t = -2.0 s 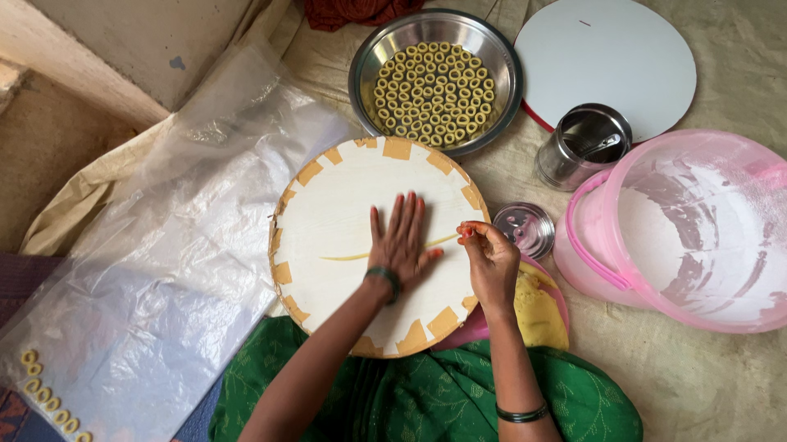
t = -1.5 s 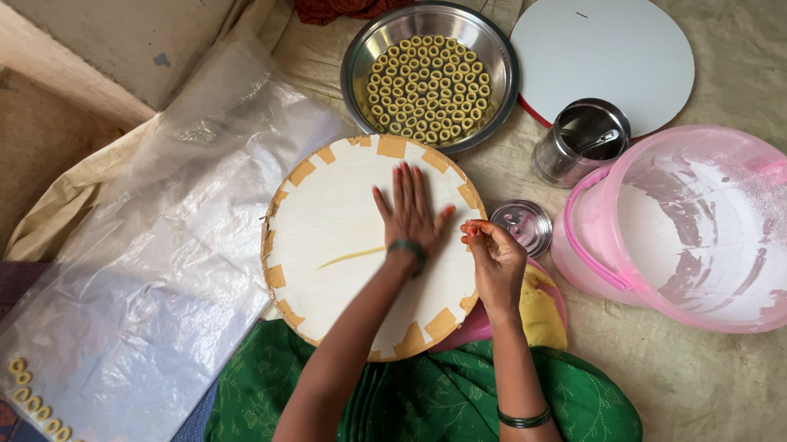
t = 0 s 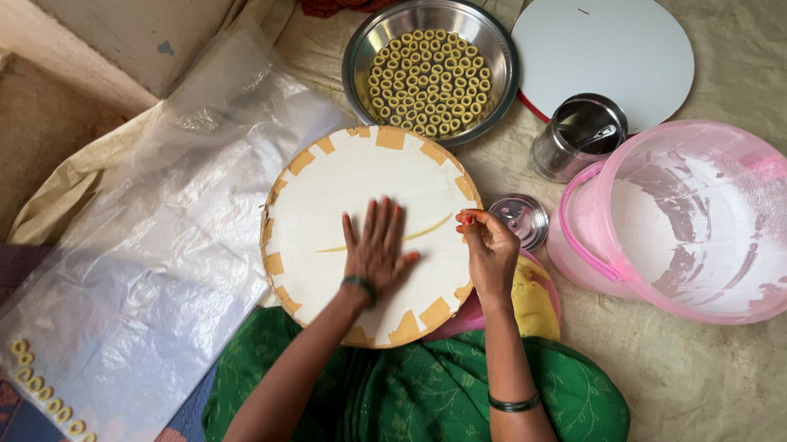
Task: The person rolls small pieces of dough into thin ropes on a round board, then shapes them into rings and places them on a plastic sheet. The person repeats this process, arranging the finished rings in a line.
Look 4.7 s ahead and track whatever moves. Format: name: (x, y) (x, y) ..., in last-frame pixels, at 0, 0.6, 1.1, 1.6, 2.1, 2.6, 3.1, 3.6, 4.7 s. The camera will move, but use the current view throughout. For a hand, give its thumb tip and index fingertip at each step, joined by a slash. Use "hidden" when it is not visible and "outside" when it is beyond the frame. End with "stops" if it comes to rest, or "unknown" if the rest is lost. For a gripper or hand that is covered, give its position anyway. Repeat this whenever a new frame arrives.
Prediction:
thin yellow dough rope: (403, 238) (397, 226) (399, 247) (381, 259) (376, 266) (393, 264) (400, 259) (405, 258) (423, 256)
small yellow dough ring: hidden hidden hidden hidden hidden hidden hidden (372, 251) (383, 264)
left hand: (420, 249)/(398, 204) (394, 203)/(369, 158) (395, 245)/(381, 202) (338, 269)/(340, 260) (348, 271)/(351, 265) (356, 272)/(363, 257) (364, 270)/(372, 268) (367, 252)/(377, 250) (375, 271)/(381, 265)
right hand: (466, 219)/(462, 213) (462, 222)/(457, 216) (457, 223)/(454, 218) (406, 250)/(404, 241) (370, 275)/(370, 265) (373, 271)/(373, 260) (379, 264)/(381, 255) (382, 264)/(383, 256) (390, 275)/(385, 267)

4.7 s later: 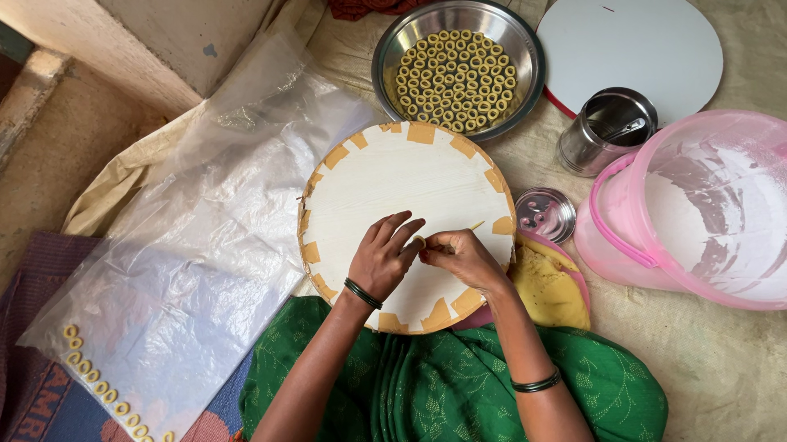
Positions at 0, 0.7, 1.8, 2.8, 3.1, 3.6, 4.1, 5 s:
thin yellow dough rope: (455, 238) (438, 250) (437, 251) (435, 240) (430, 243) (429, 244) (428, 249) (429, 259)
small yellow dough ring: (418, 242) (398, 230) hidden (355, 224) stops
left hand: (410, 250)/(416, 243) (389, 234)/(400, 230) (359, 214)/(356, 205) (410, 252)/(413, 244) (398, 242)/(400, 233) (408, 258)/(413, 256) (402, 243)/(408, 237) (402, 256)/(410, 247)
right hand: (423, 255)/(417, 249) (428, 243)/(424, 238) (426, 244)/(423, 239) (418, 256)/(413, 238) (416, 252)/(419, 241) (418, 250)/(415, 240) (412, 255)/(411, 251) (418, 266)/(414, 266)

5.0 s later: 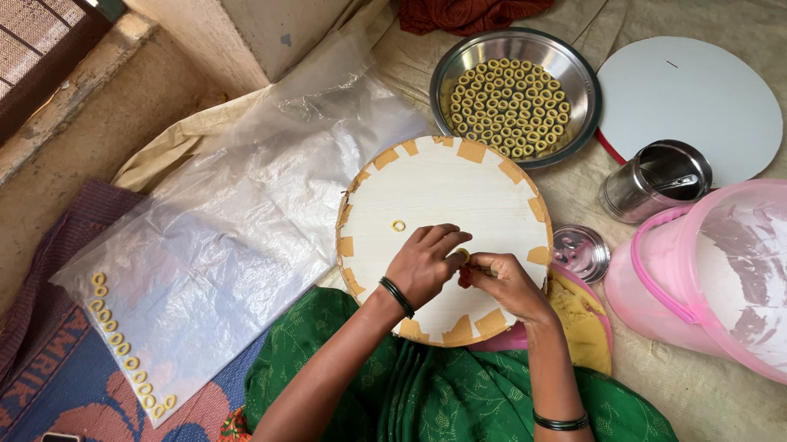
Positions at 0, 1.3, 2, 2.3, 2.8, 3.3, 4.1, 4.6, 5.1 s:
thin yellow dough rope: (473, 270) (480, 276) (483, 275) (484, 275) (481, 266) (476, 261) (472, 250) (471, 263) (469, 266)
small yellow dough ring: (461, 254) (431, 223) (405, 210) (401, 210) (394, 210) stops
small yellow dough ring: hidden hidden hidden hidden hidden hidden (463, 238) (465, 248) (464, 254)
left hand: (453, 261)/(461, 255) (421, 230)/(428, 227) (401, 211)/(407, 212) (379, 202)/(385, 198) (444, 247)/(450, 229) (466, 256)/(473, 249) (448, 241)/(464, 240) (460, 260)/(465, 250) (458, 262)/(462, 255)
right hand: (463, 275)/(457, 275) (472, 259)/(466, 257) (474, 258)/(467, 254) (474, 257)/(468, 253) (480, 260)/(471, 239) (469, 269)/(469, 241) (470, 258)/(466, 254) (465, 265)/(460, 270) (465, 267)/(460, 271)

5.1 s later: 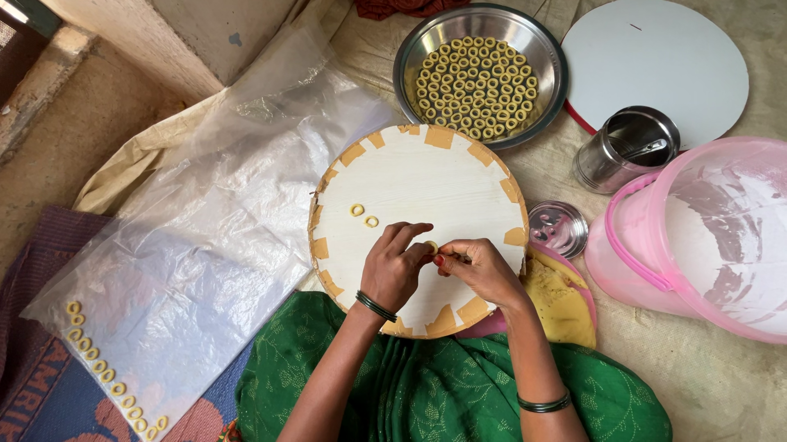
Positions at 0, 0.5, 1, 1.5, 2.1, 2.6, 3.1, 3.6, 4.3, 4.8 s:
thin yellow dough rope: (440, 258) (443, 245) (444, 245) (444, 246) (445, 246) (447, 248) (454, 241) (444, 247) hidden hidden
small yellow dough ring: (430, 248) (395, 229) (398, 228) (397, 230) (400, 228) (383, 204) (368, 181) stops
left hand: (427, 255)/(430, 248) (389, 234)/(399, 235) (387, 237)/(398, 234) (385, 237)/(397, 235) (397, 236)/(400, 234) (352, 198)/(356, 197) (396, 217)/(402, 207) (436, 251)/(436, 243) (432, 237)/(442, 231) (441, 242)/(445, 233)
right hand: (436, 259)/(433, 263) (443, 249)/(438, 250) (443, 249)/(439, 251) (443, 250)/(439, 252) (444, 250)/(440, 252) (445, 250)/(442, 253) (455, 244)/(444, 231) (450, 254)/(445, 236) (452, 242)/(453, 238) (450, 244)/(452, 238)

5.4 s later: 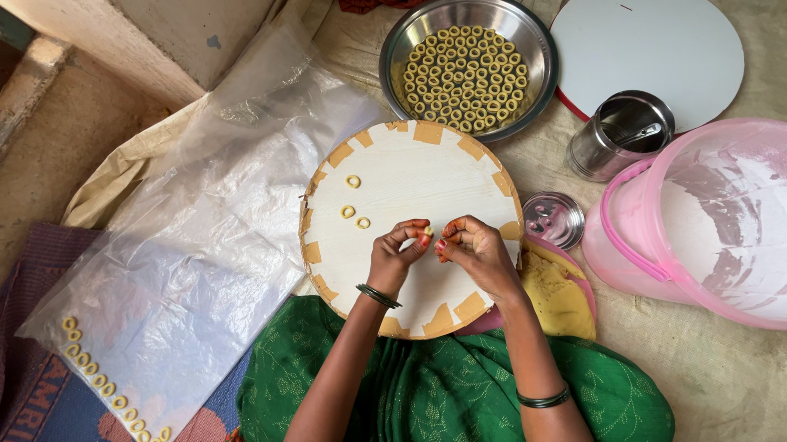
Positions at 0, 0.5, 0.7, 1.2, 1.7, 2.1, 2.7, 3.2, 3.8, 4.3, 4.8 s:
small yellow dough ring: (427, 231) (423, 239) (421, 244) (422, 239) (416, 233) (418, 234) (414, 243) (414, 237) (426, 242) (417, 254) (380, 269)
left hand: (428, 241)/(431, 236) (410, 229)/(427, 237) (417, 232)/(430, 239) (413, 235)/(427, 237) (409, 235)/(418, 234) (410, 238)/(418, 238) (402, 232)/(420, 237) (412, 243)/(418, 242) (422, 259)/(425, 250) (396, 266)/(391, 266) (204, 333)/(198, 330)
right hand: (439, 244)/(442, 239) (445, 238)/(443, 237) (444, 238)/(442, 237) (443, 239)/(442, 238) (444, 240)/(442, 239) (444, 240)/(442, 239) (443, 240)/(441, 239) (442, 241)/(440, 239) (432, 233)/(420, 241) (422, 242)/(414, 240) (391, 275)/(382, 261)

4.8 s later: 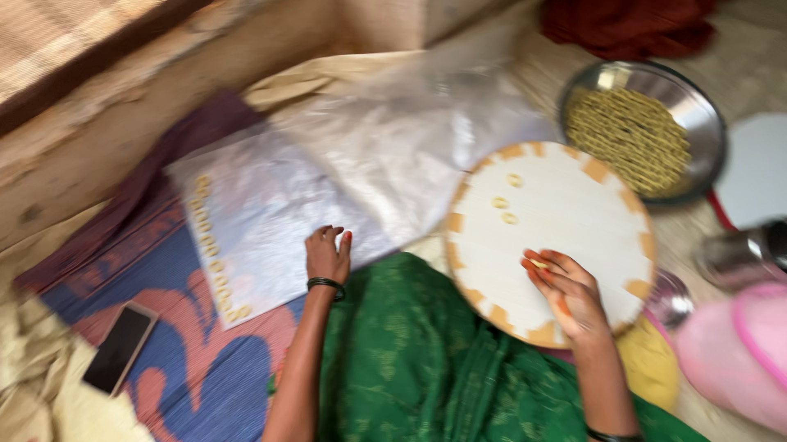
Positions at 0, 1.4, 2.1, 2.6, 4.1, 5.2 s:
small yellow dough ring: (509, 219) (509, 219) (509, 219) (509, 219) hidden (265, 268)
small yellow dough ring: (540, 263) (271, 278) (261, 281) stops
left hand: (350, 234)/(341, 230) (326, 264)/(313, 240) (328, 260)/(310, 238) (325, 257)/(305, 236) (311, 258)/(300, 237) (327, 259)/(312, 236)
right hand: (548, 273)/(543, 257) (279, 277)/(280, 271) (269, 272)/(267, 270) (271, 275)/(273, 275) (526, 204)/(530, 192) (257, 265)/(258, 260)

